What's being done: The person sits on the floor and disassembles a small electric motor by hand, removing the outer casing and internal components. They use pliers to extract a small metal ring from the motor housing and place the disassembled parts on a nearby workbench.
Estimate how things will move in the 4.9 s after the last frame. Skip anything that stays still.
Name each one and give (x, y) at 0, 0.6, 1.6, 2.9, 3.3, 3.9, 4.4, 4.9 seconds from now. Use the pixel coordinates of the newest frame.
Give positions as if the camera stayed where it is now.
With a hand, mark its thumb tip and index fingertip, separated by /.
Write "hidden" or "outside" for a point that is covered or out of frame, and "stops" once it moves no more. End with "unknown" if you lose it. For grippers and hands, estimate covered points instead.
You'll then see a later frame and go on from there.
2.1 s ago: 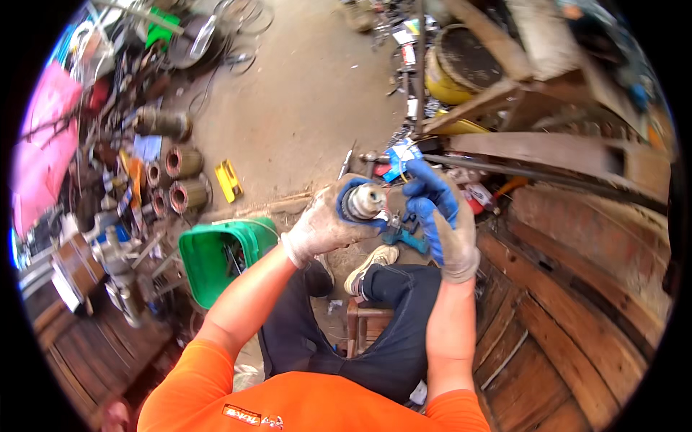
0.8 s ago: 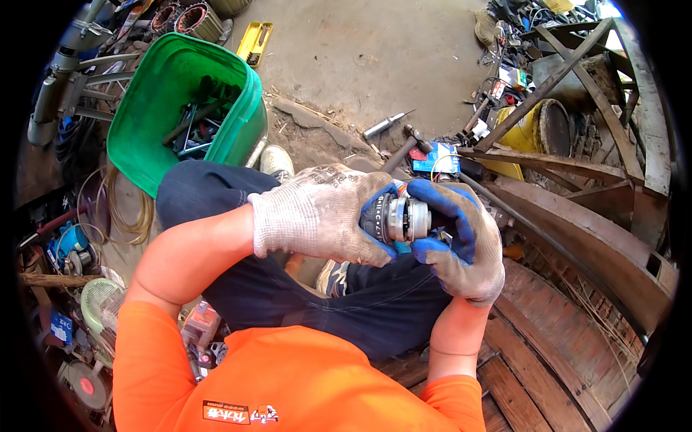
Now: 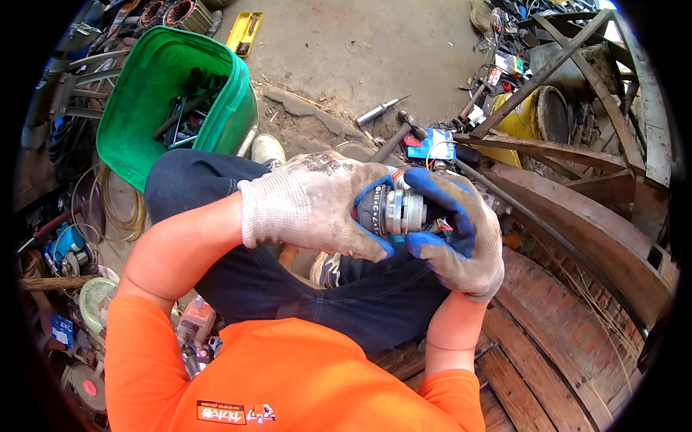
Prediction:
black drill gearbox with numbered clutch collar: (376, 211) (371, 205) (373, 199) (343, 151) (347, 151) (355, 157) (354, 166) (356, 170)
round silver gearbox end cap: (412, 211) (405, 215) (406, 207) (369, 158) (373, 155) (386, 164) (386, 174) (388, 175)
left hand: (377, 259)/(381, 201) (378, 250)/(404, 187) (369, 229)/(391, 172) (360, 192)/(360, 134) (368, 192)/(370, 131) (357, 190)/(372, 130) (355, 192)/(379, 138) (357, 197)/(380, 139)
right hand: (406, 249)/(421, 180) (394, 249)/(421, 182) (392, 234)/(415, 172) (369, 184)/(377, 131) (380, 181)/(382, 141) (387, 193)/(397, 141) (384, 202)/(399, 148) (376, 204)/(398, 149)

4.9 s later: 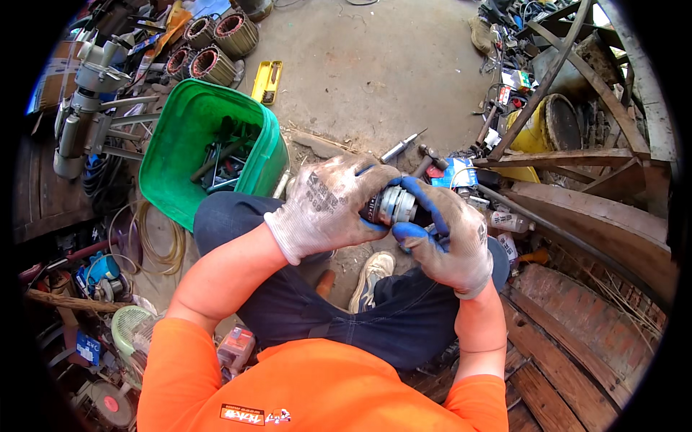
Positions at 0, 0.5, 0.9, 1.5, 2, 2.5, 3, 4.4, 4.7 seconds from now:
black drill gearbox with numbered clutch collar: (378, 204) (382, 206) (388, 200) (390, 201) (390, 200) (390, 201) (393, 200) (395, 208) (394, 209)
round silver gearbox end cap: (404, 206) (408, 208) (413, 202) (421, 203) (437, 202) (426, 205) (420, 209) stops
left hand: (381, 228)/(395, 176) (384, 229)/(398, 175) (389, 223)/(402, 167) (396, 224)/(404, 166) (404, 229)/(407, 171) (402, 226)/(407, 169) (397, 226)/(405, 166) (390, 234)/(409, 171) (387, 236)/(406, 173)
right hand: (396, 232)/(411, 183) (401, 225)/(415, 193) (405, 219)/(423, 166) (411, 228)/(421, 169) (427, 231)/(430, 165) (415, 231)/(427, 170) (413, 235)/(427, 178) (402, 243)/(429, 174) (404, 245)/(424, 179)

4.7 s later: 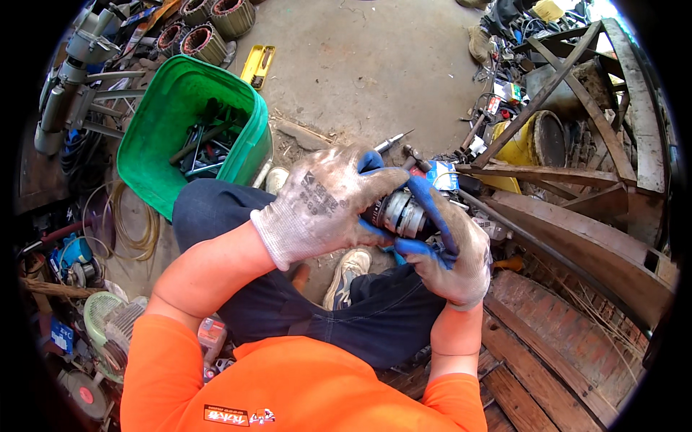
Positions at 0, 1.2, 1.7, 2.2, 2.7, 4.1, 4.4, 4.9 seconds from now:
black drill gearbox with numbered clutch collar: (386, 211) (385, 208) (384, 207) (383, 208) (380, 208) stops
round silver gearbox end cap: (412, 218) (414, 213) (413, 213) (411, 214) (408, 214) (412, 214) (427, 224) (418, 218)
left hand: (375, 238)/(401, 176) (377, 239)/(396, 176) (373, 236)/(398, 175) (367, 233)/(400, 175) (364, 230)/(396, 175) (372, 229)/(396, 173) (387, 245)/(403, 175) (378, 237)/(401, 177)
right hand: (394, 248)/(421, 184) (404, 234)/(420, 178) (401, 236)/(420, 179) (398, 237)/(422, 178) (392, 240)/(419, 182) (399, 240)/(419, 182) (412, 254)/(426, 187) (401, 254)/(425, 185)

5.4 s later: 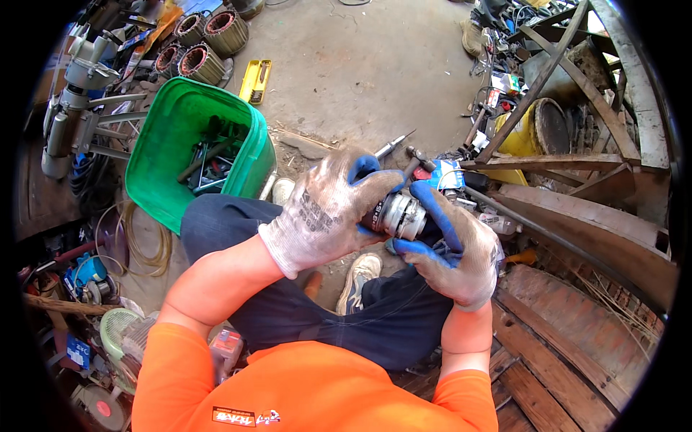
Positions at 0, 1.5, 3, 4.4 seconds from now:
right hand: (401, 248)/(421, 185) (388, 240)/(411, 182) unknown

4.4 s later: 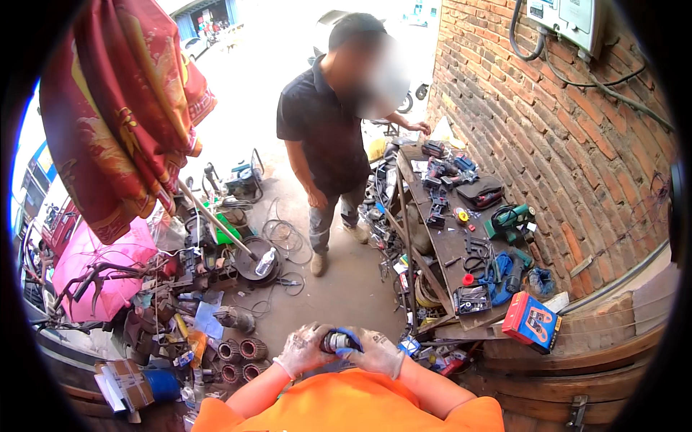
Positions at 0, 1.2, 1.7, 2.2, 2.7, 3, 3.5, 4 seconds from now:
black drill gearbox with numbered clutch collar: (331, 341) (379, 257) (401, 225) (411, 221) (410, 225) (407, 227) (405, 207) (410, 208)
round silver gearbox end cap: (342, 342) (386, 255) (412, 222) (423, 216) (423, 220) (419, 220) (409, 202) (408, 194)
left hand: (341, 355)/(333, 331) (374, 270)/(387, 249) (401, 241)/(410, 212) (411, 235)/(422, 207) (411, 240)/(422, 212) (411, 244)/(420, 214) (407, 209)/(412, 198) (406, 198)/(406, 188)
right hand: (340, 354)/(337, 331) (375, 258)/(391, 246) (404, 228)/(419, 217) (414, 223)/(429, 208) (414, 229)/(429, 211) (411, 229)/(424, 212) (424, 207)/(433, 201) (402, 228)/(424, 207)

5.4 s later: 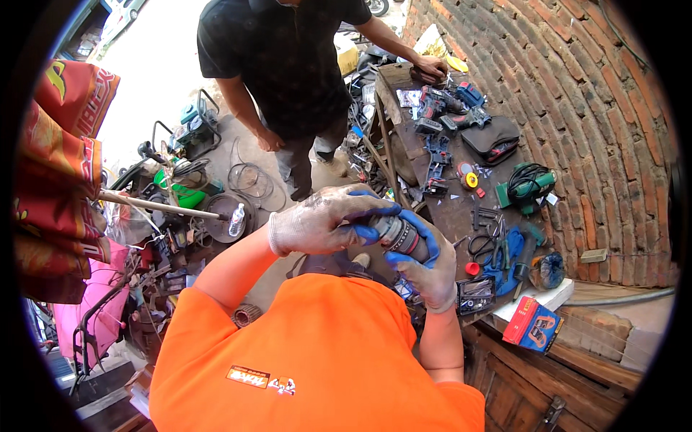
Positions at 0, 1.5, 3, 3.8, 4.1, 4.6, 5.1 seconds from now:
black drill gearbox with numbered clutch collar: (402, 238) (396, 257) (384, 248) (386, 247) (395, 240) (417, 242) (414, 235)
round silver gearbox end cap: (383, 227) (382, 242) hidden (378, 239) (390, 229) (422, 228) (430, 233)
left hand: (369, 242)/(393, 206) (392, 253)/(394, 223) (367, 223)/(376, 213) (389, 270)/(393, 226) (397, 260)/(409, 213) (412, 270)/(422, 205) (409, 267)/(432, 220)
right hand: (394, 262)/(402, 214) (374, 273)/(386, 234) (374, 267)/(383, 241) (374, 279)/(378, 257) (386, 268)/(381, 240) (397, 258)/(403, 225) (424, 283)/(443, 249)

